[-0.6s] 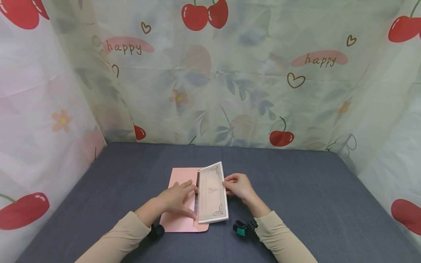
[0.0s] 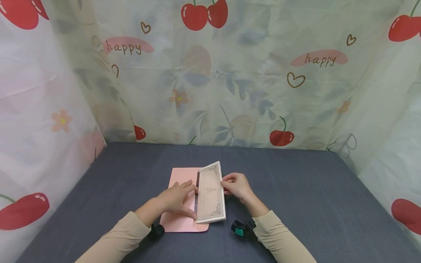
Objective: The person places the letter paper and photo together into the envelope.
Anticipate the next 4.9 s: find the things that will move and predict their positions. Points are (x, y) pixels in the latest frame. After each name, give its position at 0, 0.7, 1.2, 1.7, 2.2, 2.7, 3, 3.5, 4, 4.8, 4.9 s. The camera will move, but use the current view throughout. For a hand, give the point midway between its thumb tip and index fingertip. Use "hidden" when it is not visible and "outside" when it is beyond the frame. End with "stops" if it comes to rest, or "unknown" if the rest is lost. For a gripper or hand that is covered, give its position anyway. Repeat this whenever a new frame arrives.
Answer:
cream letter paper with ornate border: (210, 193) (209, 194) (207, 196) (205, 196) (205, 196) (204, 195) stops
right hand: (221, 181) (219, 184) (218, 186) (215, 187) (214, 185) (213, 185) (211, 184) (210, 183) (208, 183) stops

